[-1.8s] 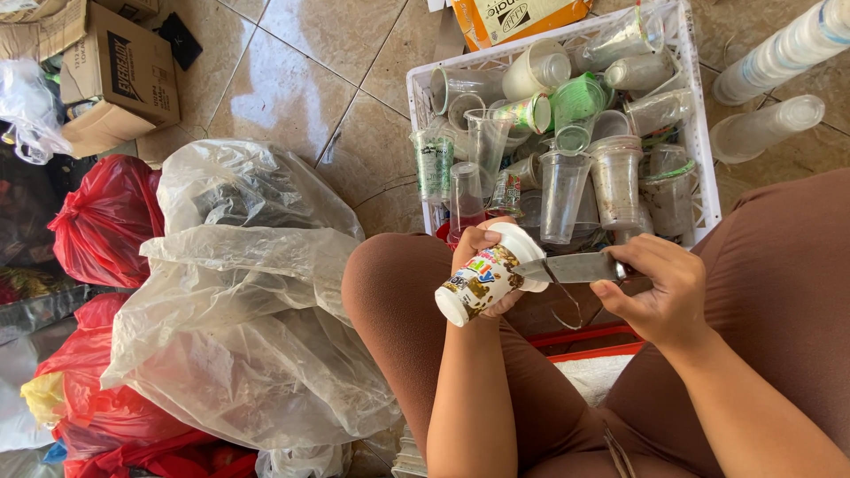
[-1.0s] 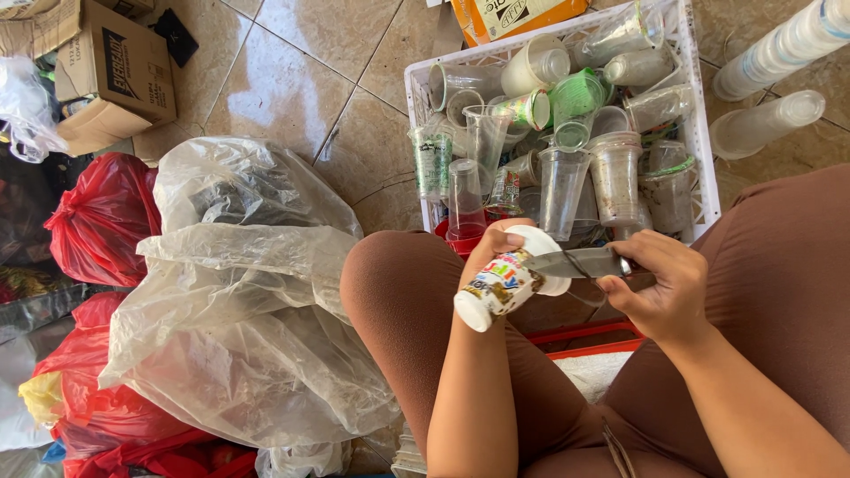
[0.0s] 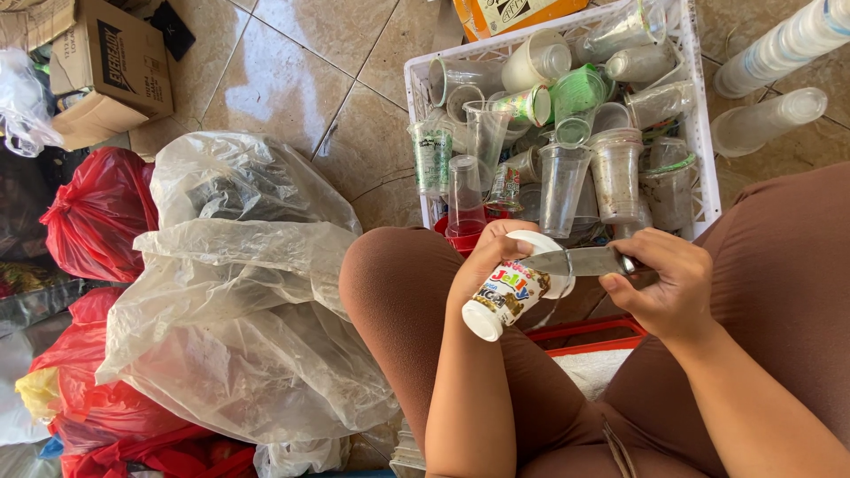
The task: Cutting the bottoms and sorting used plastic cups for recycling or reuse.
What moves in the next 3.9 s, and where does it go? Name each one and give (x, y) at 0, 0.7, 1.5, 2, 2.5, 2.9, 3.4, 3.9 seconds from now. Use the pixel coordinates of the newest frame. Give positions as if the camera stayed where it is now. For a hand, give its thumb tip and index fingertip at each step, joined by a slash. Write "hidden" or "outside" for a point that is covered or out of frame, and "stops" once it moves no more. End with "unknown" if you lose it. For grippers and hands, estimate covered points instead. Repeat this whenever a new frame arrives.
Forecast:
white printed jelly cup: (515, 285) (519, 268) (532, 267) (514, 274) (528, 285) (532, 278) (522, 275) (519, 284)
kitchen knife: (598, 262) (603, 249) (599, 259) (599, 260) (600, 263) (628, 210) (605, 249) (602, 269)
left hand: (522, 251)/(538, 251) (508, 222)/(518, 228) (532, 223)/(530, 234) (518, 229)/(518, 234) (534, 240)/(530, 246) (534, 234)/(534, 239) (525, 228)/(529, 237) (530, 237)/(526, 250)
right hand: (601, 275)/(610, 249) (604, 268)/(612, 243) (593, 276)/(601, 251) (597, 277)/(602, 252) (599, 281)/(601, 255) (633, 241)/(605, 241) (624, 270)/(591, 256) (609, 286)/(595, 268)

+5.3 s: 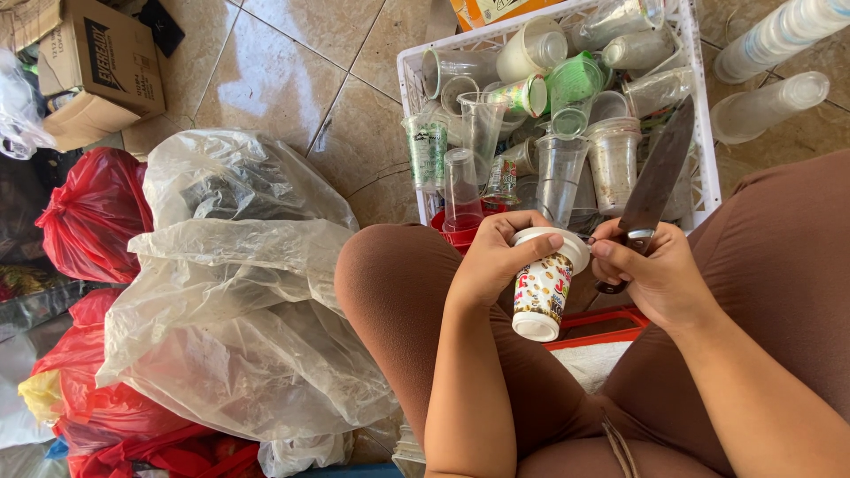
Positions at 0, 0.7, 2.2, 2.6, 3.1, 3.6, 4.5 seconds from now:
white printed jelly cup: (545, 281) (548, 286) (611, 213) (606, 218) (594, 211) (548, 195) (551, 167)
kitchen knife: (651, 197) (671, 185) (718, 158) (717, 155) (704, 171) (721, 137) (681, 93)
left hand: (555, 243)/(552, 242) (560, 247)/(558, 244) (610, 262)/(614, 189) (604, 262)/(602, 176) (601, 262)/(591, 180) (514, 176)/(577, 146) (512, 140)/(590, 131)
right hand: (601, 250)/(598, 245) (622, 234)/(620, 226) (653, 214)/(655, 172) (651, 218)/(649, 176) (699, 204)/(664, 199) (717, 159)/(671, 192) (668, 138)/(642, 145)

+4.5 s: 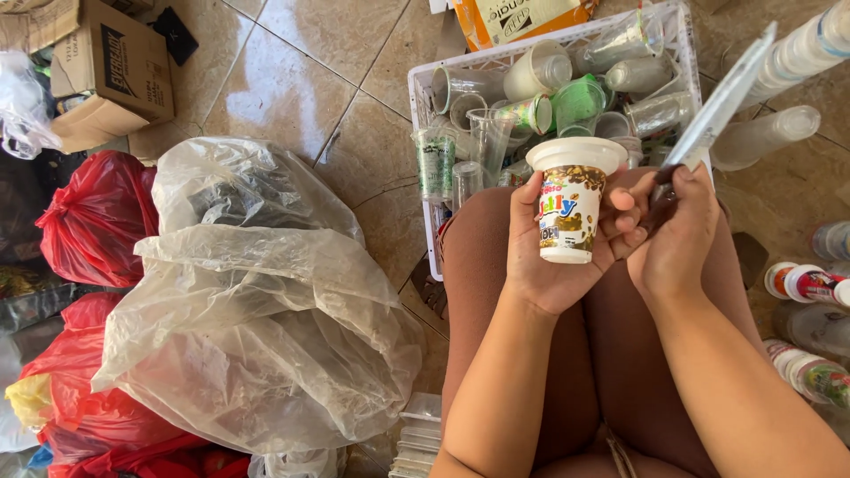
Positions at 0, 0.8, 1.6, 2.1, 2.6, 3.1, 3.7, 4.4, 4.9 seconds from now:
white printed jelly cup: (572, 199) (625, 187) (663, 230) (666, 239) (661, 240) (664, 243) (670, 243) (669, 250) (673, 255)
kitchen knife: (701, 133) (758, 155) (743, 245) (725, 252) (720, 259) (723, 251) (729, 249) (730, 256) (734, 259)
left hand: (534, 170)/(613, 167) (646, 228)/(626, 156) (667, 257)/(674, 192) (662, 266)/(679, 201) (659, 267)/(677, 203) (661, 270)/(679, 206) (660, 274)/(685, 213) (650, 280)/(688, 225) (649, 282)/(693, 235)
right hand: (687, 175)/(661, 180) (791, 193)/(699, 193) (732, 219)/(689, 206) (750, 228)/(776, 192) (746, 232)/(776, 200) (745, 227)/(776, 195) (741, 224)/(771, 191) (747, 227)/(780, 190) (751, 225)/(784, 190)

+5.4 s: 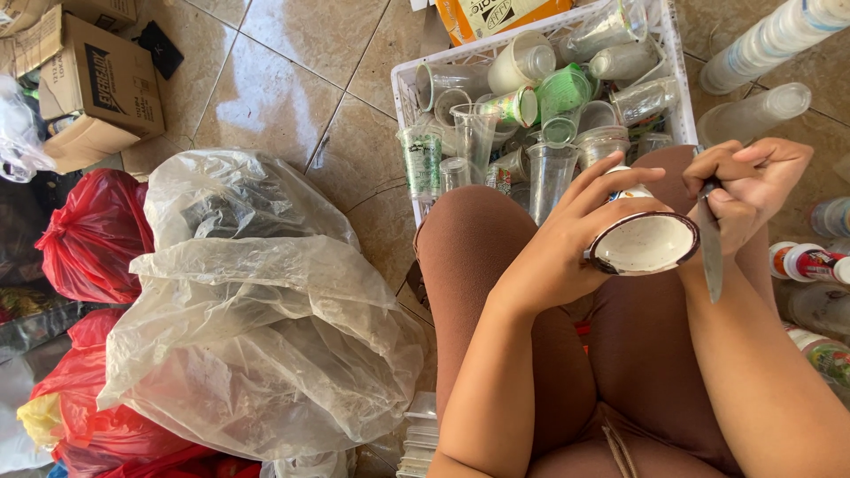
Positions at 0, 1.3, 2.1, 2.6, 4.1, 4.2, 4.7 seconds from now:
white printed jelly cup: (641, 232) (654, 253) (657, 253) (652, 244) (644, 219) stops
kitchen knife: (709, 232) (741, 249) (727, 245) (816, 221) (810, 173) (811, 172) (817, 175)
left hand: (623, 266)/(658, 210) (634, 280)/(681, 226) (644, 286)/(684, 217) (629, 274)/(671, 208) (611, 249)/(652, 182) stops
right hand: (724, 196)/(751, 159) (779, 212)/(819, 172) (767, 205)/(800, 166) (841, 196)/outside (690, 199)/(690, 183) (692, 199)/(691, 180) (711, 185)/(711, 172)

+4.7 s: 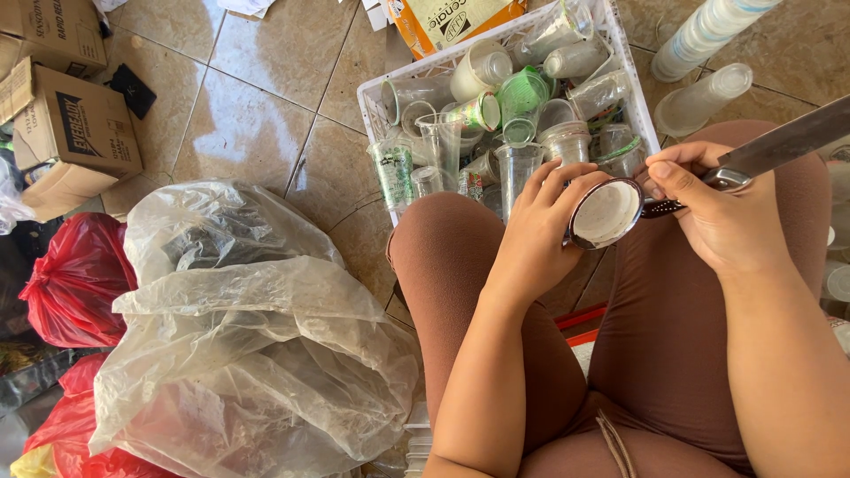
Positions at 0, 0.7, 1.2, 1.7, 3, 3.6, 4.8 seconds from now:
white printed jelly cup: (604, 211) (601, 209) (604, 208) (601, 209) (597, 151) (555, 145) (653, 204)
kitchen knife: (754, 157) (748, 152) (740, 145) (743, 150) (745, 160) (744, 161) (755, 156)
left hand: (576, 242)/(604, 177) (575, 239)/(603, 176) (576, 240)/(603, 176) (575, 241)/(602, 178) (541, 179)/(576, 167) (546, 182)/(566, 153) (657, 266)/(631, 164)
right hand: (663, 174)/(661, 162) (650, 185)/(648, 172) (649, 180)/(641, 173) (660, 172)/(648, 165) (656, 176)/(662, 161) (661, 171)/(662, 167) (780, 166)/(653, 174)

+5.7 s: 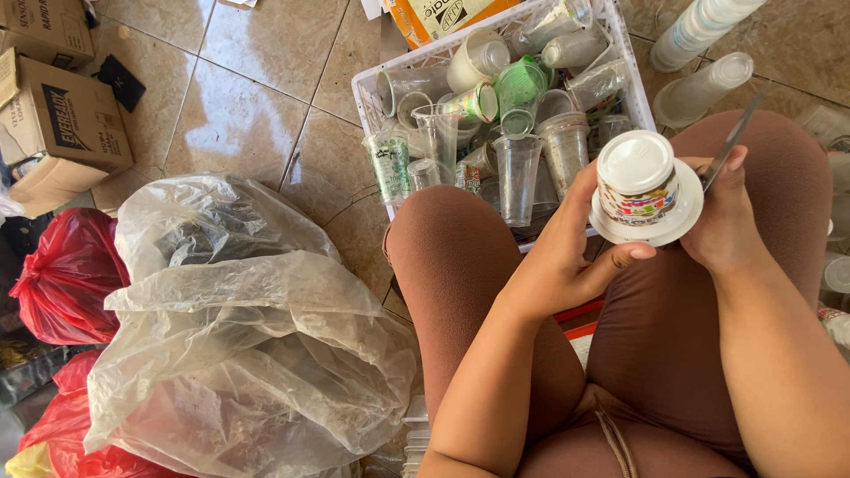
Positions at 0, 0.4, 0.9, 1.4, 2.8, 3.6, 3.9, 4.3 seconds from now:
white printed jelly cup: (643, 189) (614, 182) (620, 184) (632, 188) (591, 156) stops
kitchen knife: (724, 153) (690, 178) (688, 188) (705, 175) (718, 151) (751, 150) stops
left hand: (648, 254)/(621, 158) (635, 248)/(593, 154) (633, 247)/(595, 155) (639, 253)/(609, 160) (612, 224)/(568, 140) (583, 185)/(602, 170) stops
right hand: (748, 158)/(643, 173) (714, 170)/(644, 208) (728, 162)/(643, 201) (737, 161)/(630, 174) (780, 158)/(668, 187) (640, 172)/(650, 158) (640, 171)/(648, 157) (632, 178)/(643, 154)

